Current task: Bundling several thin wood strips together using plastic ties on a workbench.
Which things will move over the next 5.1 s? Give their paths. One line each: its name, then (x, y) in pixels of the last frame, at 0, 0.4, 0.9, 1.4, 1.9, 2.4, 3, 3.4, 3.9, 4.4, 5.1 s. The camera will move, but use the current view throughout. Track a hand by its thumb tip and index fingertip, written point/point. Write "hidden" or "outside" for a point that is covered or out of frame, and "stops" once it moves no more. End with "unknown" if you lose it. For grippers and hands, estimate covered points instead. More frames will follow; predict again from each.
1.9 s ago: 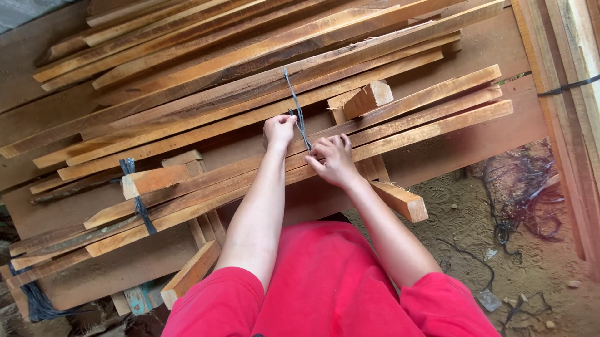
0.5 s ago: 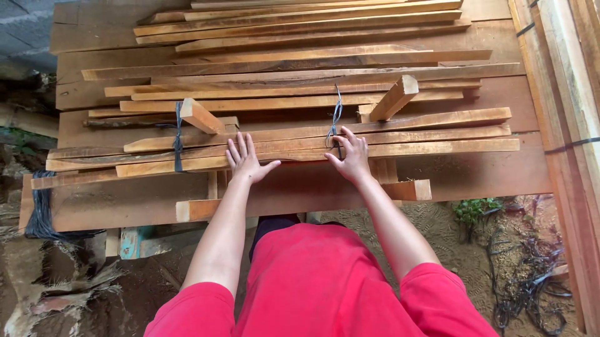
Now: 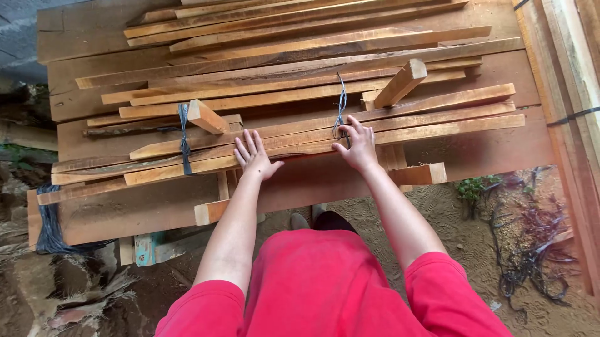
tied bundle of wood strips: (295, 140) (286, 135) (285, 128) (290, 130) (294, 144) (303, 161) (302, 162) (303, 162) (296, 161) (289, 164) (287, 170)
left hand: (281, 163)/(254, 132) (283, 156)/(257, 124) (286, 153)/(281, 109) (290, 154)/(284, 111) (294, 167)/(286, 133) (300, 181)/(293, 163) (289, 177)/(287, 152) (286, 179)/(289, 147) (298, 176)/(287, 143) (274, 151)/(293, 168) (265, 154)/(284, 167)
right hand: (333, 146)/(339, 128) (318, 139)/(320, 110) (306, 133)/(310, 118) (307, 134)/(313, 117) (312, 156)/(315, 123) (323, 178)/(321, 146) (331, 174)/(331, 147) (333, 173)/(331, 143) (314, 168)/(323, 147) (296, 157)/(307, 155) (302, 161)/(305, 158)

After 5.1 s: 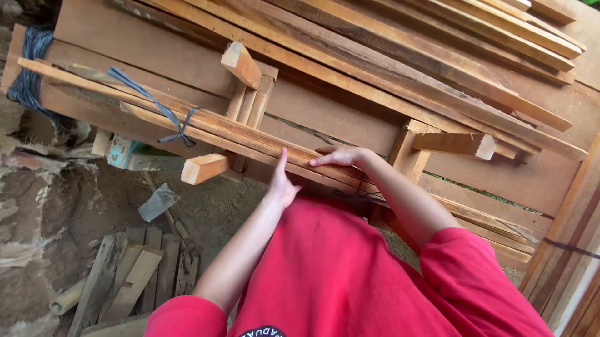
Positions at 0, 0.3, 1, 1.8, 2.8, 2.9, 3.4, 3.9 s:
tied bundle of wood strips: (295, 161) (291, 163) (296, 171) (296, 171) (302, 135) (305, 133) stops
left hand: (282, 141)/(294, 155) (267, 138)/(281, 152) (272, 151)/(282, 157) (267, 150)/(277, 158) (270, 118)/(272, 129) (273, 108)/(273, 127) (277, 100)/(272, 124) (271, 105)/(275, 125)
right hand: (314, 161)/(318, 153) (297, 181)/(308, 154) (317, 202)/(333, 164) (331, 203)/(348, 167) (332, 158)/(349, 136) (332, 155)/(347, 139) (338, 139)/(356, 123) (344, 174)/(353, 126)

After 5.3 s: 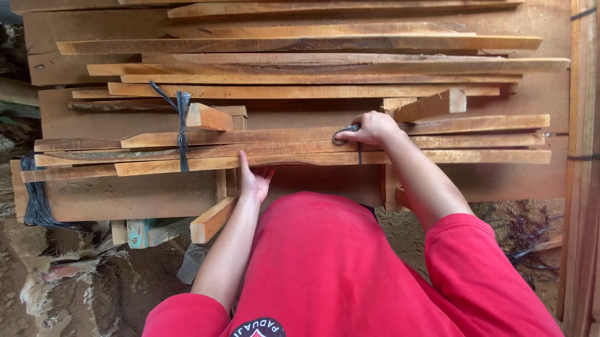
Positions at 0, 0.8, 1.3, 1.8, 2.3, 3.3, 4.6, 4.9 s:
tied bundle of wood strips: (292, 147) (288, 146) (283, 137) (299, 151) (345, 193) (588, 230) outside outside
left hand: (237, 145)/(253, 158) (235, 141)/(252, 146) (233, 140)/(249, 142) (235, 159)/(255, 158) (295, 212)/(309, 188) outside outside outside
right hand: (339, 138)/(354, 132) (334, 130)/(349, 129) (331, 121)/(346, 124) (366, 143)/(384, 139) (462, 216)/(457, 208) outside outside outside

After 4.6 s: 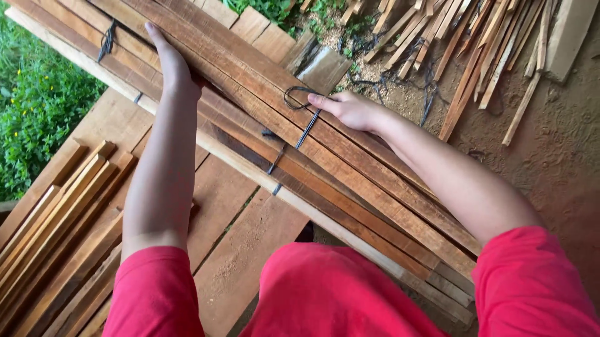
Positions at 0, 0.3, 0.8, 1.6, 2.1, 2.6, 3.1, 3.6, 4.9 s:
tied bundle of wood strips: (246, 80) (249, 64) (265, 66) (267, 67) (271, 74) (253, 96) (253, 96) (253, 96) hidden
long thin orange wood strip: (234, 336) (234, 336) (234, 336) (234, 336) (234, 336) (234, 336) (234, 336) (234, 336) (208, 320)
left hand: (151, 29)/(174, 28) (212, 26)/(173, 26) (227, 13)/(175, 17) (232, 17)/(197, 7) (250, 25)/(216, 12) (222, 125)/(196, 113) (179, 264)/(156, 269) outside outside
right hand: (311, 99)/(338, 121) (315, 92)/(327, 82) (325, 136)/(335, 78) (317, 134)/(334, 77) (295, 123)/(325, 68) (281, 142)/(288, 98) (228, 240)/(211, 206) outside/(173, 322) (186, 320)/(187, 306)

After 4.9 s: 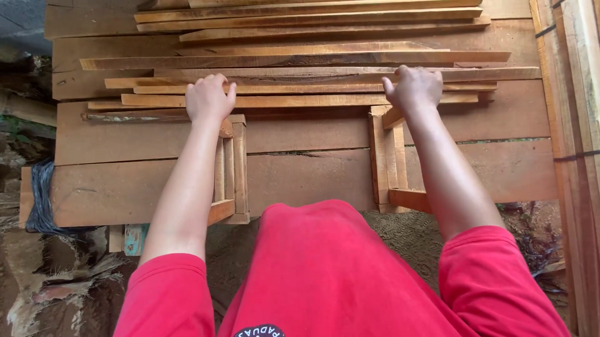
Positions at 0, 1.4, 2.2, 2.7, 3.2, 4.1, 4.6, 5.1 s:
long thin orange wood strip: (315, 89) (313, 94) (324, 83) (329, 136) (315, 143) (318, 169) (318, 178) (317, 179)
left hand: (233, 86)/(223, 85) (265, 113)/(263, 94) (264, 97)/(258, 78) (266, 152)/(266, 135) (275, 154)/(279, 138) (286, 178)/(282, 164) (285, 185)/(282, 173) (282, 189)/(283, 175)
right hand: (385, 80)/(398, 76) (338, 107)/(340, 92) (347, 91)/(350, 70) (346, 149)/(345, 130) (337, 151)/(335, 134) (332, 170)/(337, 164) (332, 180)/(337, 172) (332, 180)/(338, 173)

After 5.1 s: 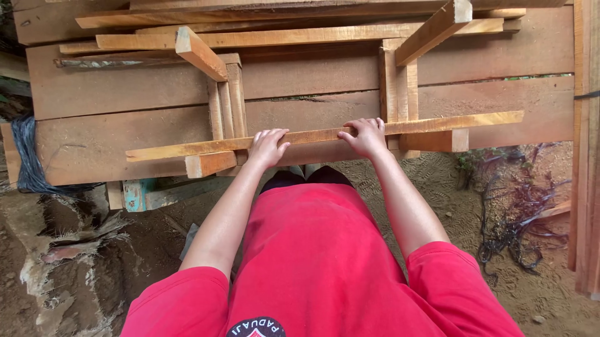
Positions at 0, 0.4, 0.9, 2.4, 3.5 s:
left hand: (287, 145)/(287, 131) (287, 145)/(287, 132) (289, 144)/(289, 133) (294, 139)/(291, 127) (290, 110)/(288, 111)
right hand: (340, 134)/(345, 127) (340, 134)/(345, 127) (341, 140)/(347, 133) (335, 130)/(342, 119) (332, 89)/(336, 84)

